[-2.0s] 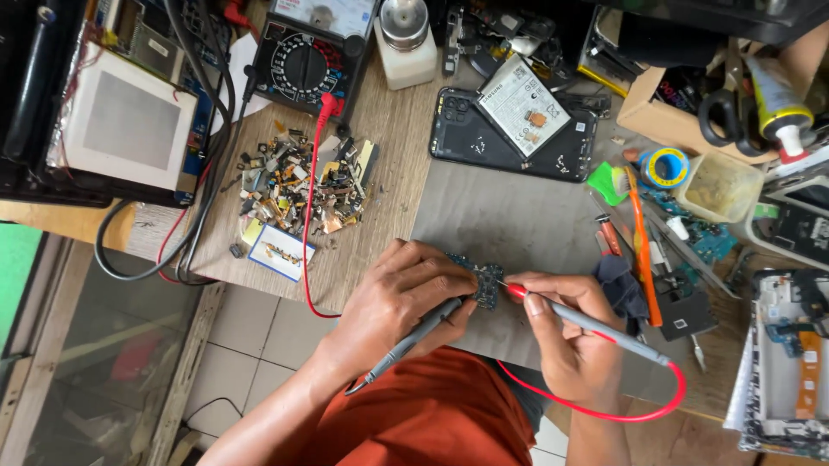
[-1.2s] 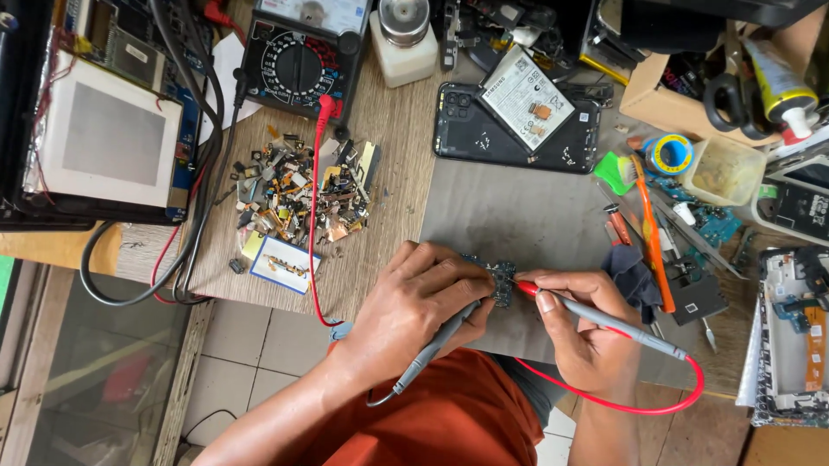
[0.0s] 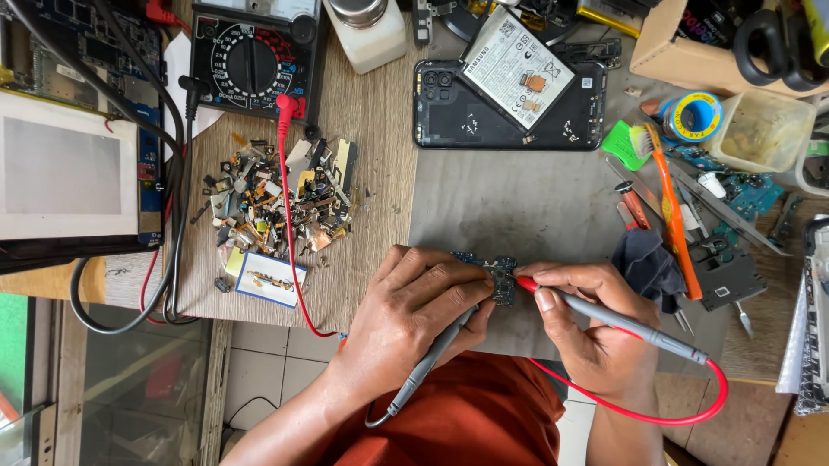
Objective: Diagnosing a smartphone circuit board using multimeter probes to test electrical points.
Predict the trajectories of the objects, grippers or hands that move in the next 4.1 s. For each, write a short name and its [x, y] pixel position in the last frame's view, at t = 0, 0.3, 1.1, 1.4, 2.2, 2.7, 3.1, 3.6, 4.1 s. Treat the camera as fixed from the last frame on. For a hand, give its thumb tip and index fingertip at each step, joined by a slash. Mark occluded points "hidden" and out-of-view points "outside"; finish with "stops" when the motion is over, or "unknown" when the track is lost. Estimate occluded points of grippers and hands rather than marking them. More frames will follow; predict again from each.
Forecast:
red-tipped grey multimeter probe: [609, 317] [609, 318] [608, 315] [610, 315] [608, 312] [607, 314] [608, 315] [606, 314] [570, 304]
right hand: [544, 289]/[542, 279] [544, 288]/[541, 279] [547, 286]/[546, 279] [546, 287]/[545, 279] [544, 287]/[545, 278] [543, 286]/[542, 278] [543, 286]/[541, 277] [553, 281]/[555, 255] [509, 301]/[523, 259]

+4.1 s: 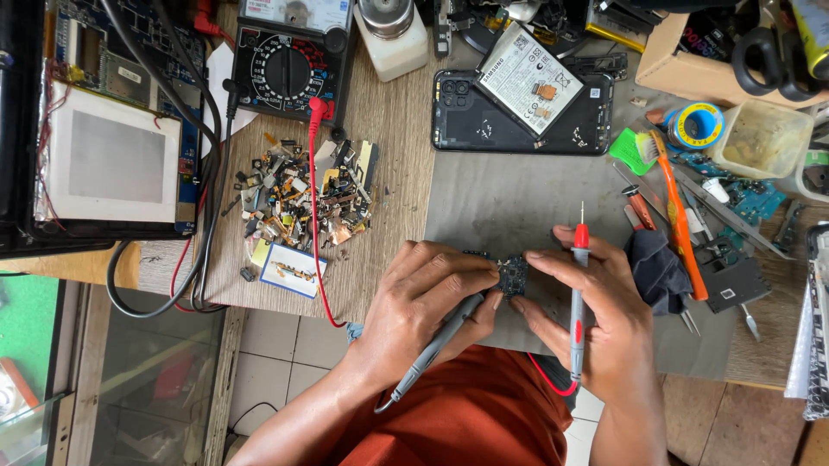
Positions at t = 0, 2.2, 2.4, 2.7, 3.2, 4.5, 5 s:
red-tipped grey multimeter probe: [578, 300] hidden [628, 224] [569, 320] [633, 310] [638, 322] [639, 323]
black-tipped grey multimeter probe: [437, 344] hidden [447, 350] [427, 361] [439, 343] [449, 346] [445, 351]
left hand: [497, 290]/[496, 280] [487, 301]/[503, 275] [489, 311]/[493, 285] [499, 313]/[498, 293] [506, 296]/[508, 281] [511, 297]/[513, 292] [509, 299]/[511, 297]

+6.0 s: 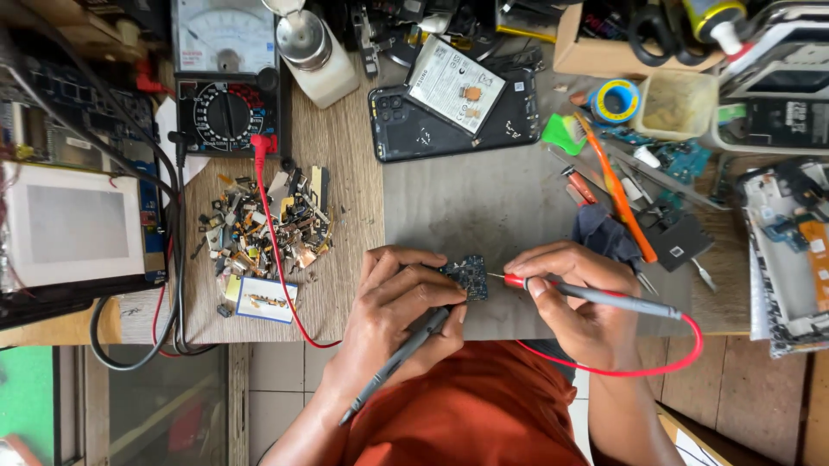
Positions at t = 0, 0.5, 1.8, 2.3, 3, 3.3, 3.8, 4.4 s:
black-tipped grey multimeter probe: [399, 359] [412, 368] stops
left hand: [465, 302]/[465, 300] [471, 326]/[476, 315] [474, 317]/[476, 312] [474, 317]/[476, 312] [473, 316]/[475, 313] [473, 318]/[478, 312] [473, 317]/[476, 311] [473, 317]/[470, 309]
right hand: [534, 276]/[517, 275] [525, 295]/[516, 289] [523, 294]/[514, 290] [522, 295]/[513, 291] [523, 295]/[514, 290] stops

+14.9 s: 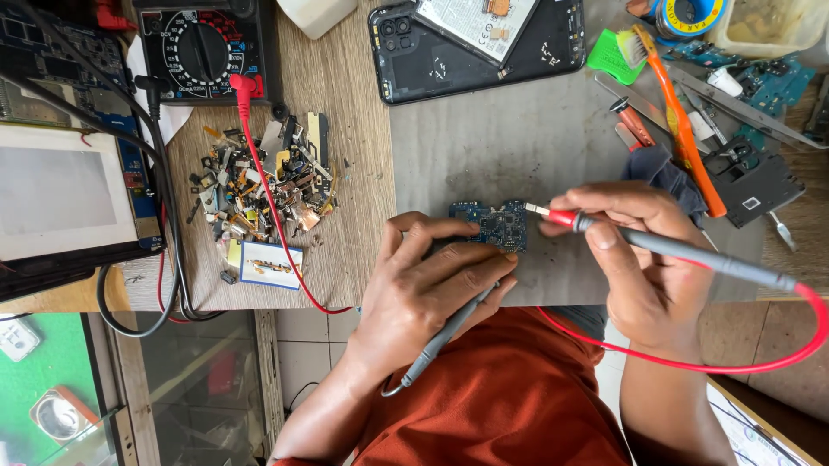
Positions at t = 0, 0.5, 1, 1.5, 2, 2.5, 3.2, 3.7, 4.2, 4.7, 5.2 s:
red-tipped grey multimeter probe: [663, 246] [657, 248] [654, 245] [652, 245] [649, 245] [646, 243] [646, 244] [643, 241] [646, 242] [661, 245] [650, 249]
left hand: [516, 272]/[515, 260] [516, 265]/[511, 263] [512, 264]/[509, 264] [511, 265]/[507, 258] [513, 266]/[507, 256] [512, 265]/[508, 257] [514, 267]/[508, 260] [510, 267]/[507, 260] [511, 264]/[507, 260] [508, 273]/[507, 266] [500, 272]/[499, 272]
right hand: [600, 226]/[580, 197] [585, 225]/[579, 226] [577, 224]/[571, 225] [576, 224]/[569, 227] [574, 225]/[567, 230] [570, 225]/[563, 229] [570, 225]/[562, 228] [572, 226]/[569, 226] [570, 223]/[562, 229] [582, 226]/[577, 226] [577, 233]/[565, 232]

